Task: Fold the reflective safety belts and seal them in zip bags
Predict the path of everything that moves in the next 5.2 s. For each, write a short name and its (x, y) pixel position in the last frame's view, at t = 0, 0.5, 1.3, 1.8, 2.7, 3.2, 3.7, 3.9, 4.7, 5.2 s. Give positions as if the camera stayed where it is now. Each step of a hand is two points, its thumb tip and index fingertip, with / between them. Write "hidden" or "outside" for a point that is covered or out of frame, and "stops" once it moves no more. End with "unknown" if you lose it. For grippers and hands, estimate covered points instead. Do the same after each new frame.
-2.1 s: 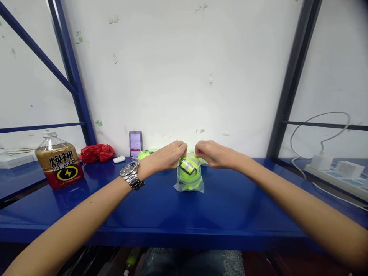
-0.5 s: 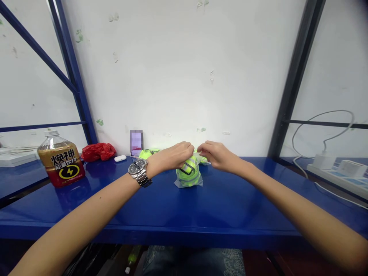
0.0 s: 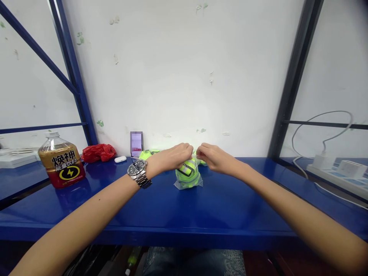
left hand: (187, 157)/(187, 159) (179, 159)/(187, 159) (195, 160)/(191, 162) (189, 160)/(189, 163) (193, 162)/(190, 163) (187, 159)/(181, 162) (184, 160)/(182, 163) (183, 160)/(182, 163) (178, 159)/(186, 160) (188, 159)/(186, 163)
right hand: (202, 157)/(203, 160) (200, 158)/(203, 162) (206, 159)/(206, 162) (206, 159)/(203, 162) (207, 161)/(204, 163) (203, 158)/(202, 159) (199, 158)/(196, 162) (200, 158)/(196, 162) (199, 160)/(194, 161) (193, 158)/(192, 162)

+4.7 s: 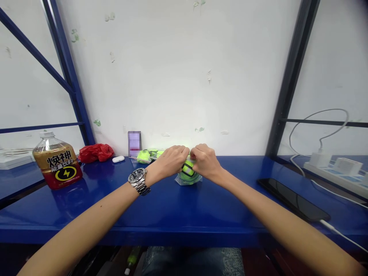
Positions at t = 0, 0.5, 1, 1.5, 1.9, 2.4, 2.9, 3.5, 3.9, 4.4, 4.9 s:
neon reflective belt packed in zip bag: (189, 171) (188, 170) (190, 167) (190, 167) (190, 168) (198, 166) (215, 154) (219, 157) stops
neon reflective belt with black buckle: (144, 156) (144, 156) (144, 156) (144, 156) (144, 156) (144, 156) (145, 156) (138, 146) (184, 168) stops
clear zip bag: (143, 157) (143, 157) (143, 157) (143, 157) (143, 157) (143, 157) (145, 157) (137, 149) (185, 170) (183, 169) (182, 168)
left hand: (176, 158)/(184, 159) (186, 158)/(184, 162) (182, 153)/(178, 156) (173, 154)/(176, 156) (177, 155)/(177, 158) (186, 160)/(183, 158) (143, 163)/(146, 157) (129, 143)/(129, 142) (190, 187)/(190, 186) (181, 179)/(181, 179) (184, 175)/(186, 177)
right hand: (197, 159)/(193, 160) (192, 157)/(191, 161) (197, 154)/(195, 155) (203, 154)/(199, 156) (209, 157)/(204, 157) (200, 176)/(194, 161) (215, 156)/(214, 148) (226, 143)/(223, 142) (201, 158)/(198, 156) (194, 179)/(202, 186) (185, 173)/(188, 183)

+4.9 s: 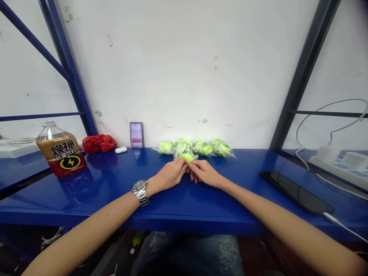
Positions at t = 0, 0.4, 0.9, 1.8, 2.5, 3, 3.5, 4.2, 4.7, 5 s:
neon reflective belt with black buckle: (185, 158) (184, 156) (182, 159) (187, 165) (183, 163) (183, 164) (184, 166) (187, 162) (190, 162) (202, 162)
clear zip bag: (185, 159) (184, 157) (183, 159) (188, 167) (187, 164) (185, 164) (185, 167) (184, 161) (172, 158) (151, 161)
left hand: (186, 166)/(188, 168) (186, 168)/(185, 171) (185, 170)/(182, 170) (182, 165)/(180, 168) (169, 152)/(169, 159) (167, 153)/(166, 159) (169, 155)/(168, 163) (166, 150)/(166, 157) (157, 145)/(155, 152) (140, 146)/(138, 154)
right hand: (188, 164)/(190, 174) (188, 165)/(190, 175) (191, 169)/(193, 178) (195, 159)/(192, 160) (199, 158)/(203, 164) (196, 158)/(191, 164) (191, 164)/(188, 166) (196, 161)/(196, 161) (197, 158)/(205, 161) (210, 157)/(215, 159)

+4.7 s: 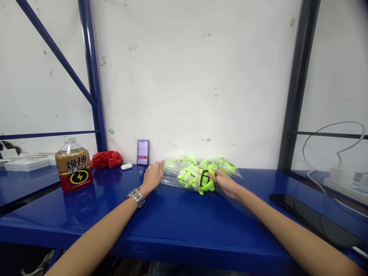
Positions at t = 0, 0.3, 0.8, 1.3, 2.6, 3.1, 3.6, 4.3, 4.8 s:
neon reflective belt with black buckle: (196, 179) (207, 180) (204, 181) (202, 182) (193, 180) (201, 160) (203, 154) (206, 169) (210, 161)
clear zip bag: (177, 176) (156, 178) (157, 178) (154, 173) (150, 176) stops
left hand: (163, 162)/(160, 169) (146, 163)/(143, 170) (171, 187)/(159, 187) (154, 182)/(158, 171) (194, 184)/(190, 171) (198, 174)/(189, 154) (189, 166)/(189, 170) (175, 150)/(175, 147) (210, 169)/(207, 155)
right hand: (203, 176)/(210, 179) (215, 176)/(221, 178) (213, 180)/(216, 180) (211, 178)/(216, 179) (202, 177)/(199, 176) (196, 133)/(198, 137) (212, 120)/(212, 120) (216, 128)/(220, 130) (207, 121)/(204, 115)

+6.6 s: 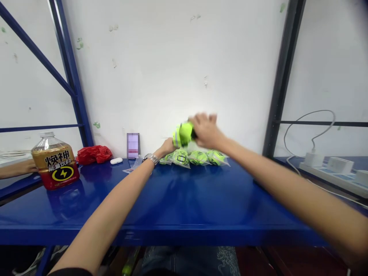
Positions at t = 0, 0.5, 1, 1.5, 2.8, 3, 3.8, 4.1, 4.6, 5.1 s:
neon reflective belt with black buckle: (183, 136) (186, 159) (184, 162) (183, 162) (182, 163) (182, 163) (182, 163) (182, 162) (187, 163) (189, 163)
right hand: (196, 137)/(191, 125) (188, 179)/(188, 166) (193, 180)/(191, 167) (191, 178)/(187, 170) (194, 177)/(189, 173) (193, 177)/(189, 173) (195, 178)/(190, 173) (195, 178)/(190, 171) (197, 173)/(193, 158) (206, 164)/(205, 149)

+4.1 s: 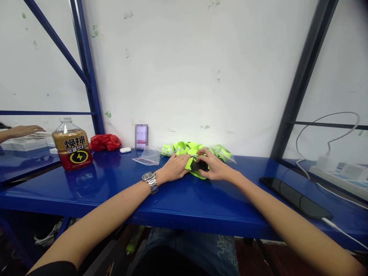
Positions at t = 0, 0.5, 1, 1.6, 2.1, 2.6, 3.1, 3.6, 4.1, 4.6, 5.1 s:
neon reflective belt with black buckle: (190, 155) (194, 156) (196, 156) (197, 158) (196, 158) (196, 159) (196, 159) (196, 159) (197, 157) (196, 158) (193, 162)
left hand: (188, 169)/(192, 159) (186, 164)/(188, 155) (178, 160)/(181, 150) (185, 164)/(189, 152) (184, 163)/(189, 151) (184, 164)/(189, 153) (184, 166)/(191, 155) (188, 165)/(192, 151) (200, 166)/(201, 162) (194, 151)/(193, 161) (190, 141)/(191, 146)
right hand: (201, 171)/(197, 164) (203, 166)/(200, 151) (213, 159)/(213, 144) (206, 163)/(204, 148) (206, 163)/(205, 147) (205, 166)/(202, 149) (202, 170)/(199, 151) (200, 169)/(199, 149) (201, 157)/(206, 145) (201, 157)/(206, 147) (197, 158)/(202, 149)

